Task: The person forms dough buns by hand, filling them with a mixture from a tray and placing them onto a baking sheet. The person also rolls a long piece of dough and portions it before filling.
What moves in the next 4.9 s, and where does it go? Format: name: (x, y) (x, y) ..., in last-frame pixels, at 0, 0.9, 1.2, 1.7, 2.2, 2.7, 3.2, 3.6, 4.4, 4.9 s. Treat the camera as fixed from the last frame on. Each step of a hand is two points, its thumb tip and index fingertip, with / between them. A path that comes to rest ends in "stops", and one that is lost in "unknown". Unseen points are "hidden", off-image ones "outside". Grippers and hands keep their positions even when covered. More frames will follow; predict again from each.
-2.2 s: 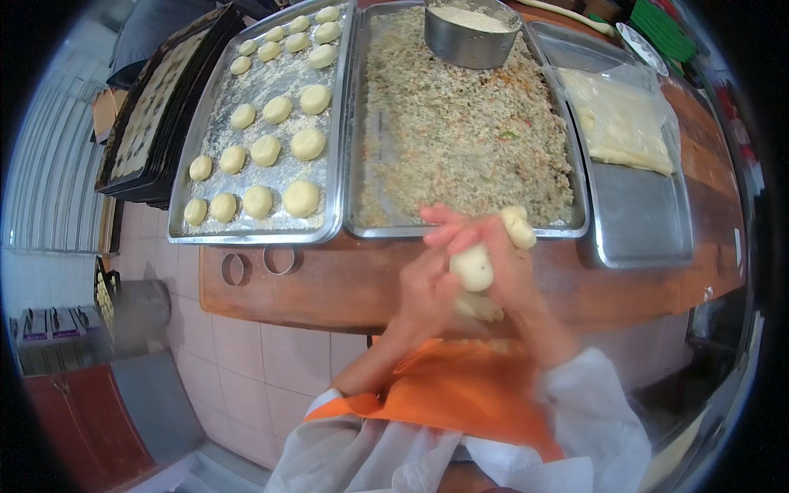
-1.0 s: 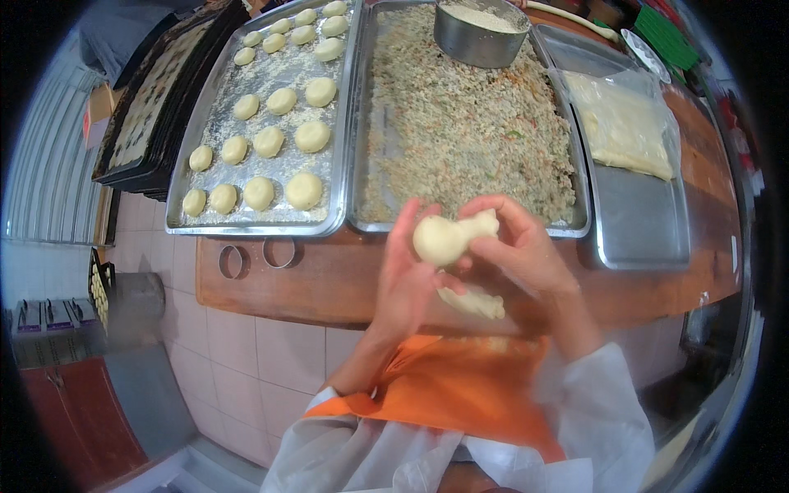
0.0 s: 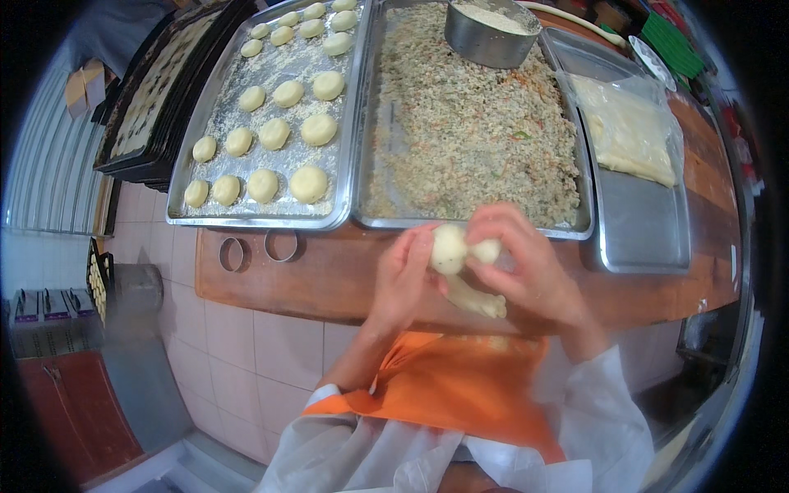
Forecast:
round filled dough bun: (448, 250) (358, 260) (366, 268) (362, 260) (273, 178) (227, 113) (219, 111) stops
large pale dough piece: (475, 298) (475, 298) (475, 298) (475, 298) (475, 298) (475, 298) (475, 298) (475, 298) (441, 292) (443, 289)
small dough scrap: (486, 251) (511, 247) (493, 246) (506, 252) (484, 237) (464, 261) (457, 247) (417, 247) hidden hidden
left hand: (423, 231)/(445, 229) (363, 280)/(349, 247) (384, 306)/(366, 263) (356, 265)/(333, 243) (282, 186)/(247, 162) (223, 105)/(214, 107) (264, 162)/(260, 147) (422, 256)/(413, 235) (445, 296)/(445, 281) (432, 286)/(438, 266)
right hand: (478, 263)/(475, 239) (494, 256)/(502, 237) (480, 253)/(483, 235) (490, 260)/(493, 243) (466, 246)/(470, 233) (453, 269)/(455, 257) (452, 258)/(457, 239) (449, 241)/(436, 232) (458, 307)/(460, 281) (441, 307)/(435, 300)

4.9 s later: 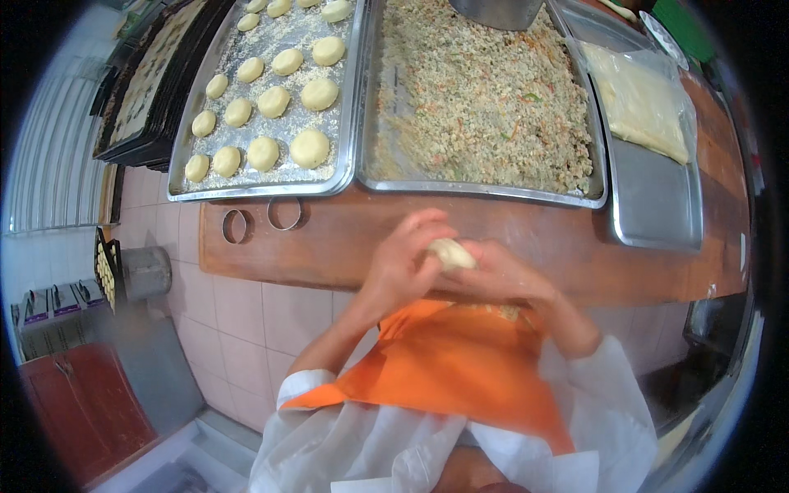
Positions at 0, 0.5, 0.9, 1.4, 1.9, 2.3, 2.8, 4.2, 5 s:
large pale dough piece: (450, 255) (386, 238) (376, 240) (364, 243) (382, 245) (396, 246) (407, 219) (433, 123) (455, 137)
pale dough piece: hidden (451, 291) (493, 250) stops
left hand: (439, 252)/(445, 231) (394, 229)/(394, 214) (418, 254)/(415, 213) (425, 257)/(418, 214) (410, 232)/(407, 198) (387, 246)/(391, 222) (392, 210)/(421, 189) (402, 108)/(418, 82) (432, 108)/(442, 93)
right hand: (448, 274)/(442, 267) (452, 288)/(445, 266) (446, 177)/(439, 144) (439, 119)/(436, 115) (438, 121)/(448, 114) (469, 133)/(468, 115) (481, 127)/(488, 124) (504, 92)/(494, 71) (472, 152)/(458, 116)

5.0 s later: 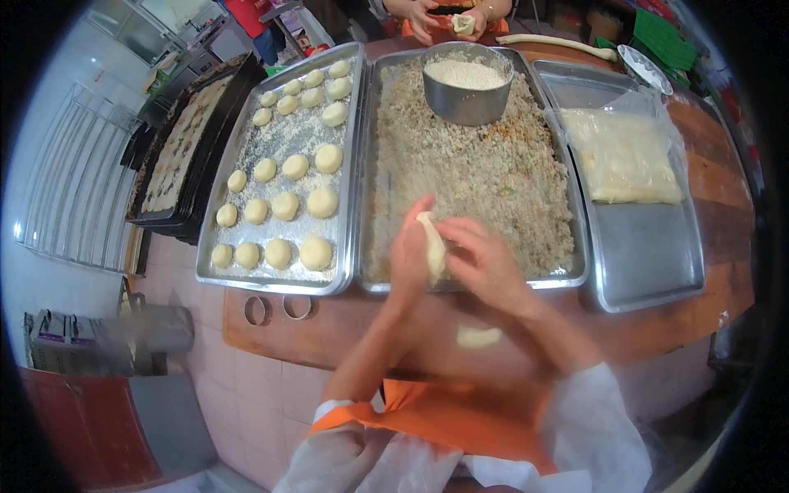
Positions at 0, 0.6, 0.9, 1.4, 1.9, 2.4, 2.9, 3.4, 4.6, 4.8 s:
large pale dough piece: (433, 246) (424, 243) (440, 240) (448, 252) (449, 262) (467, 286) (464, 297) (464, 310) (454, 305) (456, 315)
small dough scrap: hidden hidden hidden hidden hidden hidden hidden hidden (481, 297) (499, 286)
left hand: (415, 219)/(425, 202) (393, 220)/(423, 216) (406, 227)/(431, 206) (429, 229)/(453, 220) (422, 236)/(452, 227) (470, 282)/(475, 258) (446, 281)/(460, 256) (434, 302)/(451, 280) (455, 317)/(454, 293) (461, 317)/(461, 287)
right hand: (450, 257)/(437, 225) (446, 264)/(438, 240) (457, 249)/(451, 225) (438, 247)/(442, 201) (451, 290)/(447, 217) (459, 315)/(441, 250) (439, 306)/(436, 263) (438, 312)/(436, 296) (433, 320)/(418, 288) (454, 317)/(427, 293)

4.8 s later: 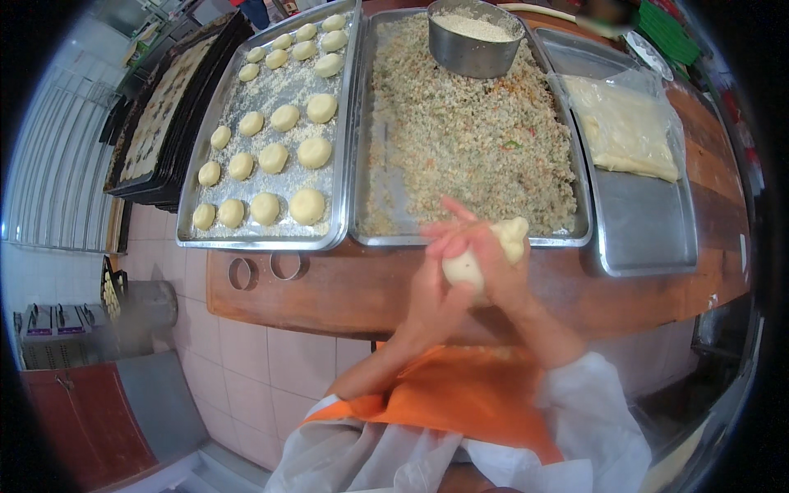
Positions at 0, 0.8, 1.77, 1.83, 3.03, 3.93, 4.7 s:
large pale dough piece: (466, 267) (465, 275) (450, 272) (448, 276) (425, 263) (419, 265) (389, 265)
small dough scrap: (512, 237) (513, 241) (482, 251) (481, 260) (455, 240) (452, 262) (543, 246)
left hand: (472, 270)/(469, 238) (477, 283)/(465, 241) (467, 296)/(453, 248) (466, 298)/(453, 253) (419, 273)/(403, 229) (398, 260)/(411, 240) (400, 279)/(373, 246)
right hand: (467, 269)/(434, 243) (491, 259)/(432, 240) (461, 249)/(426, 267) (456, 250)/(422, 268) (443, 257)/(437, 226) (449, 275)/(441, 254) (519, 253)/(544, 225)

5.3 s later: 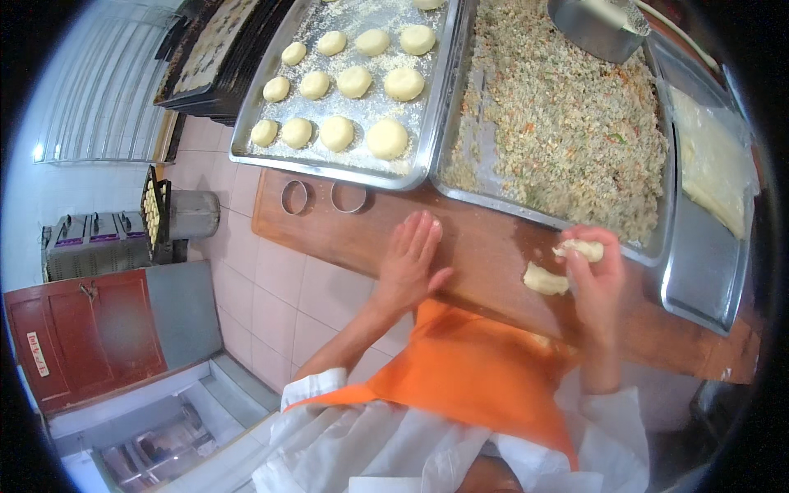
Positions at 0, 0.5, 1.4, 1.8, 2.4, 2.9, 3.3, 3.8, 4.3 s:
large pale dough piece: (428, 233) (433, 238) (386, 17) (388, 5) stops
pale dough piece: (545, 281) (545, 281) hidden hidden (528, 271) (542, 284) (525, 274) (507, 261) (494, 286)
small dough scrap: (581, 250) (584, 258) (526, 282) (528, 278) hidden hidden hidden hidden hidden
left hand: (444, 268)/(435, 224) (434, 251)/(427, 223) (381, 15)/(371, 17) (416, 78)/(414, 64) (515, 265)/(526, 243) (527, 283)/(529, 270) (516, 278)/(518, 247) (496, 261)/(500, 235) (490, 264)/(487, 249)
right hand: (569, 253)/(578, 234) (572, 261)/(579, 245) (513, 288)/(517, 272) (522, 285)/(528, 253) (549, 272)/(542, 240) (552, 296)/(557, 270) (539, 286)/(535, 268) (520, 285)/(520, 267) (499, 311)/(492, 282)

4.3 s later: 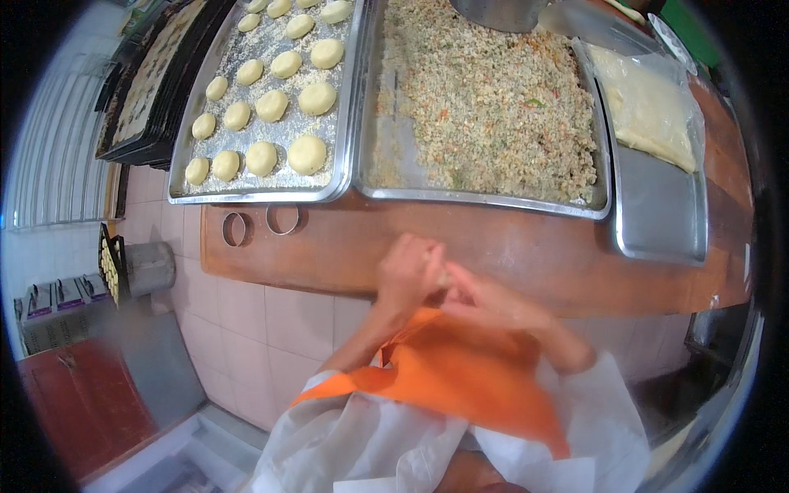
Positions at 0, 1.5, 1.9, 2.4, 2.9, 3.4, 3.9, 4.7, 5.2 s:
pale dough piece: (441, 277) (374, 256) (403, 256) (401, 261) (411, 223) (407, 206) (403, 134) (434, 130) (433, 138)
left hand: (433, 257)/(427, 243) (436, 266)/(415, 216) (403, 249)/(400, 218) (392, 273)/(393, 257) (405, 218)/(421, 196) (405, 200)/(418, 170) (378, 116)/(399, 95) (405, 106)/(418, 90) (402, 110)/(430, 100)
right hand: (451, 301)/(437, 274) (445, 157)/(435, 146) (446, 170)/(456, 167) (438, 173)/(425, 154) (456, 163)/(461, 156) (454, 87)/(451, 107) (466, 113)/(460, 80) (461, 151)/(455, 117) (455, 159)/(447, 135)

